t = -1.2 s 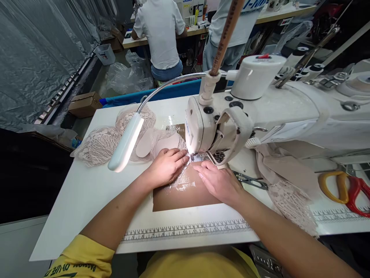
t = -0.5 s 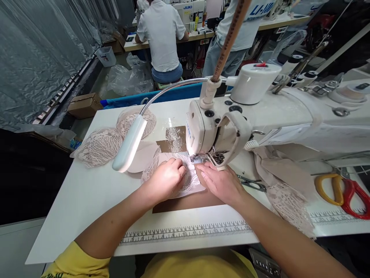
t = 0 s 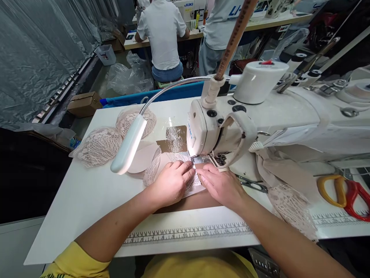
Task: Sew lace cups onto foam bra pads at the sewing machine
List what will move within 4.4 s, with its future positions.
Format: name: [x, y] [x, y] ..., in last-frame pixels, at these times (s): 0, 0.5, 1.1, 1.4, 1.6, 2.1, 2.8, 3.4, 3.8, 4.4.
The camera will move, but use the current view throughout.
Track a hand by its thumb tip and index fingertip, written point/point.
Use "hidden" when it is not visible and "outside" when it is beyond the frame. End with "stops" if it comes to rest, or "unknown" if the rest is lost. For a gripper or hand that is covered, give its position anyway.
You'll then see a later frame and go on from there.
beige lace cup with foam bra pad: [172, 171] [173, 169] [174, 168] [173, 167] [173, 166] [170, 159] [167, 154] [181, 209] [180, 206] [179, 217]
small black scissors: [252, 184] [252, 184] [252, 184] [252, 184] [252, 184] [252, 184] [252, 184] [236, 179] [233, 177] [190, 185]
left hand: [186, 181]/[196, 169] [189, 179]/[194, 168] [191, 181]/[196, 168] [191, 179]/[194, 168] [190, 178]/[195, 166] [184, 171]/[189, 162] [183, 168]/[183, 153] [177, 203]/[185, 182] [180, 184]/[180, 173] [183, 192]/[189, 188]
right hand: [204, 175]/[197, 173] [203, 183]/[196, 182] [200, 184]/[200, 189] [199, 181]/[197, 186] [199, 180]/[196, 183] [198, 181]/[190, 173] [197, 179]/[191, 169] [244, 185]/[235, 181] [235, 179]/[225, 173] [187, 188]/[179, 181]

